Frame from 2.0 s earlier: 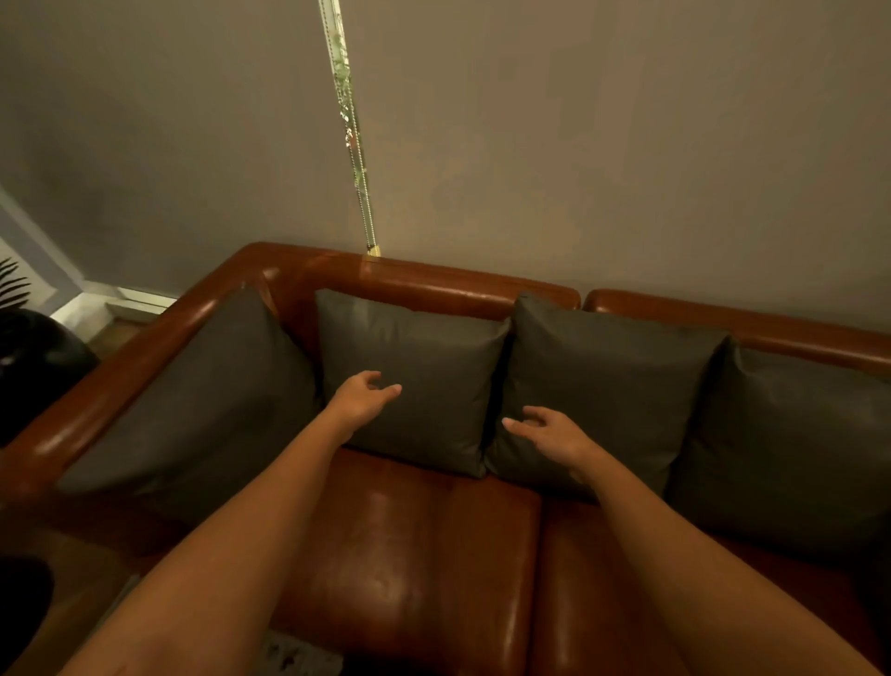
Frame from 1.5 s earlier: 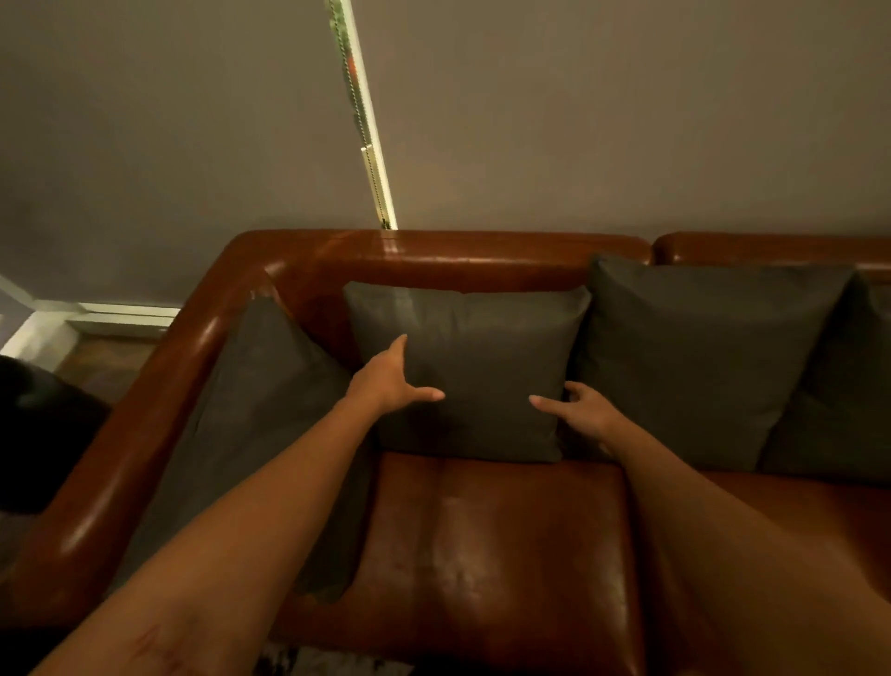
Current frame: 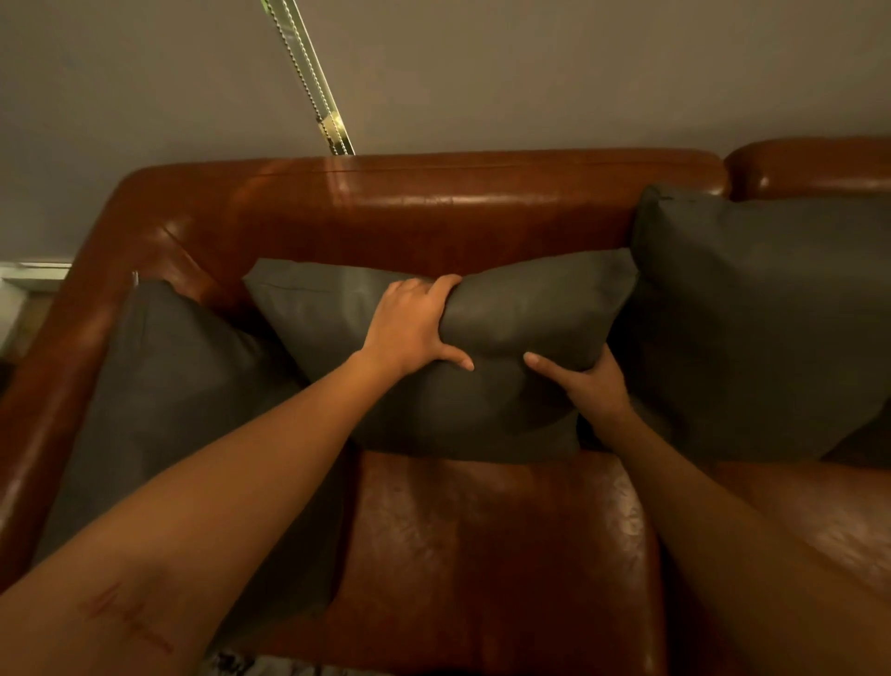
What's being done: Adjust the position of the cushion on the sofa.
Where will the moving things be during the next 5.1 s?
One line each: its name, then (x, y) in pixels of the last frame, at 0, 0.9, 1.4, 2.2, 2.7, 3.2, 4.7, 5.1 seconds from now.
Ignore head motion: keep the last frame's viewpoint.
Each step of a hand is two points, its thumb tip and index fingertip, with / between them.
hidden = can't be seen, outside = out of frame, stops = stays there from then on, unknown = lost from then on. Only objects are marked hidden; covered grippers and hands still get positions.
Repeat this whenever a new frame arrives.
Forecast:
dark gray square cushion: (452, 357) (478, 368) (499, 366) (416, 408) (410, 344) (477, 363) (468, 385) (468, 365)
left hand: (477, 368)/(455, 277) (521, 350)/(491, 332) (599, 352)/(564, 343) (438, 339)/(385, 350) (316, 313)/(281, 313) (378, 376)/(356, 358) (417, 368)/(396, 300) (412, 326)/(389, 291)
right hand: (527, 356)/(563, 329) (575, 382)/(594, 352) (630, 392)/(641, 361) (513, 309)/(533, 282) (357, 231)/(421, 209) (375, 313)/(419, 256) (470, 350)/(491, 281) (474, 328)/(510, 279)

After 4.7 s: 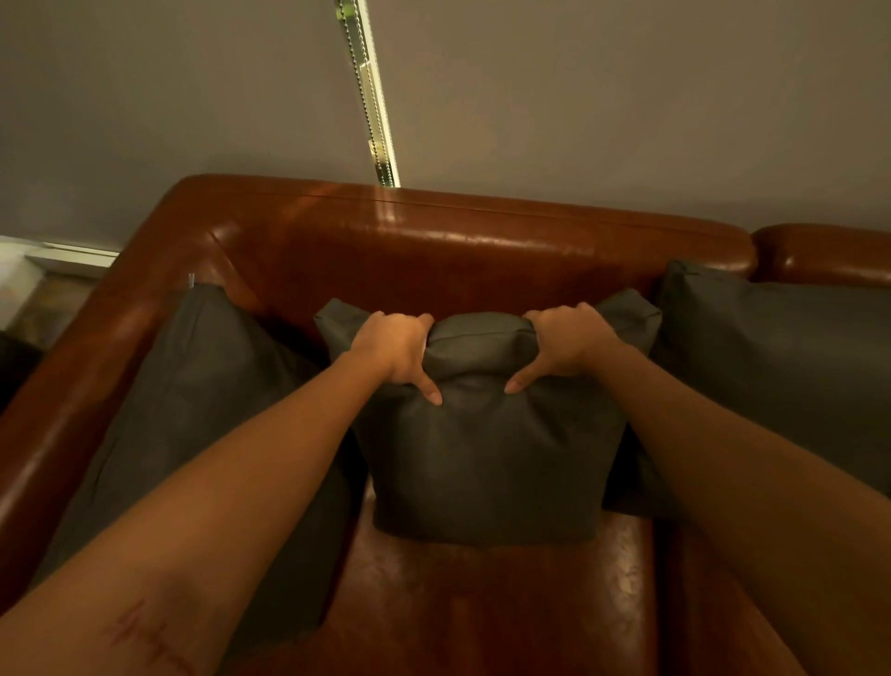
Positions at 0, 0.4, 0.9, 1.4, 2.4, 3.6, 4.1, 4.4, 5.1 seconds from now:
dark gray square cushion: (487, 421) (495, 404) (498, 367) (495, 350) (495, 356) (467, 337) (477, 329) (474, 332) (476, 348)
left hand: (446, 399)/(431, 330) (449, 359)/(431, 322) (446, 445)/(447, 332) (451, 408)/(447, 322) (420, 335)/(347, 301) (423, 447)/(425, 366) (423, 416)/(423, 350) (422, 427)/(428, 346) (406, 342)/(366, 299)
right hand: (501, 389)/(524, 323) (511, 369)/(548, 325) (493, 456)/(483, 344) (513, 436)/(507, 318) (561, 384)/(623, 357) (493, 463)/(474, 359) (483, 437)/(471, 343) (482, 440)/(472, 340) (531, 372)/(603, 339)

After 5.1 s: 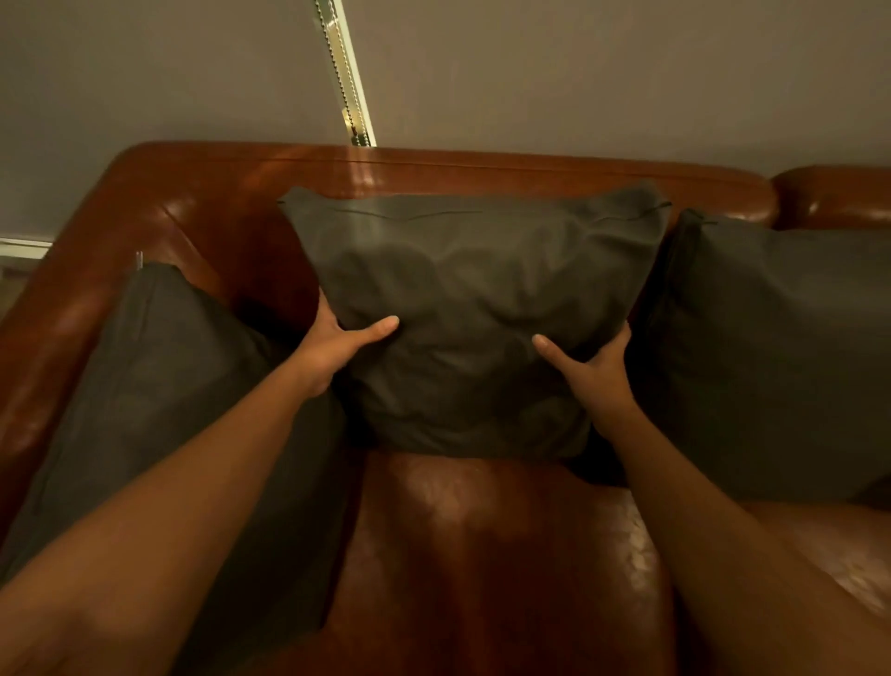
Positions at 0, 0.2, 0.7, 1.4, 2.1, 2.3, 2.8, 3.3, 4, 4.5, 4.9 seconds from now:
dark gray square cushion: (473, 321) (496, 322) (468, 331) (474, 331) (471, 339) (477, 321) stops
dark gray square cushion: (167, 411) (167, 411) (167, 411) (167, 411) (167, 411) (167, 411) (167, 411) (167, 411) (149, 482) (149, 474) (157, 486)
left hand: (393, 318)/(346, 273) (411, 314)/(364, 267) (392, 310)/(345, 273) (432, 274)/(387, 180) (417, 289)/(367, 210) (408, 309)/(353, 236) (252, 450)/(214, 433) (57, 594)/outside (93, 523)/outside (94, 506)/(6, 454) (159, 449)/(122, 378)
right hand: (535, 344)/(612, 304) (547, 365)/(630, 322) (538, 355)/(606, 309) (505, 293)/(575, 184) (514, 302)/(562, 212) (477, 315)/(513, 221) (331, 371)/(368, 349) (183, 455)/(281, 422) (206, 424)/(298, 448) (192, 415)/(287, 446) (187, 457)/(286, 465)

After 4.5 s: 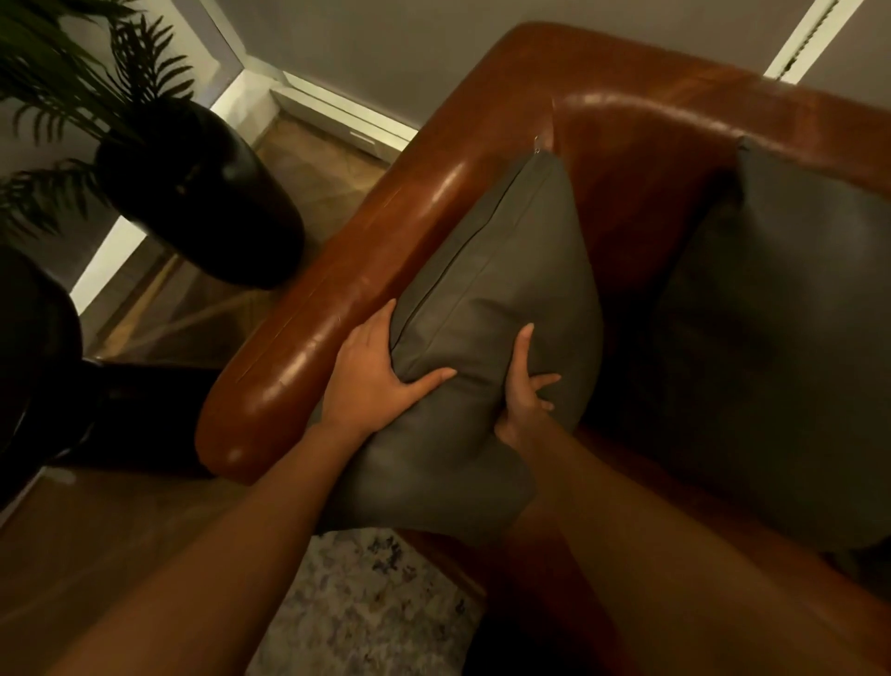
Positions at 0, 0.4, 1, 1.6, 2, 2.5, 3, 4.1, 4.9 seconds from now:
dark gray square cushion: (466, 355) (483, 372) (485, 355) (485, 356) (477, 343) (474, 338) (488, 350) (459, 352) (471, 369)
left hand: (453, 370)/(393, 292) (544, 350)/(525, 268) (535, 341)/(551, 279) (555, 366)/(581, 307) (596, 381)/(616, 343) (581, 369)/(604, 333) (586, 379)/(586, 329) (484, 470)/(488, 371) (457, 376)/(375, 321)
right hand: (526, 321)/(552, 378) (536, 363)/(551, 397) (458, 393)/(533, 386) (473, 431)/(538, 434) (453, 434)/(524, 437) (446, 418)/(515, 420) (471, 446)/(536, 421) (500, 403)/(496, 281) (477, 246)/(554, 235)

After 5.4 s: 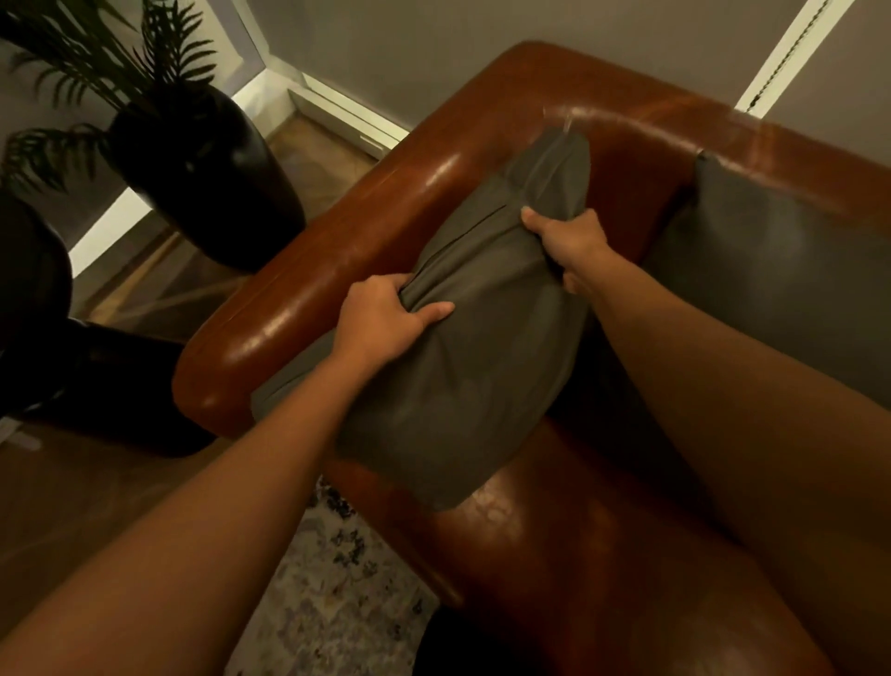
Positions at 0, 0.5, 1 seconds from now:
left hand: (454, 296)/(428, 275) (476, 332)/(484, 272) (470, 317)/(485, 274)
right hand: (518, 201)/(567, 212) (545, 282)/(594, 284) (510, 336)/(538, 348)

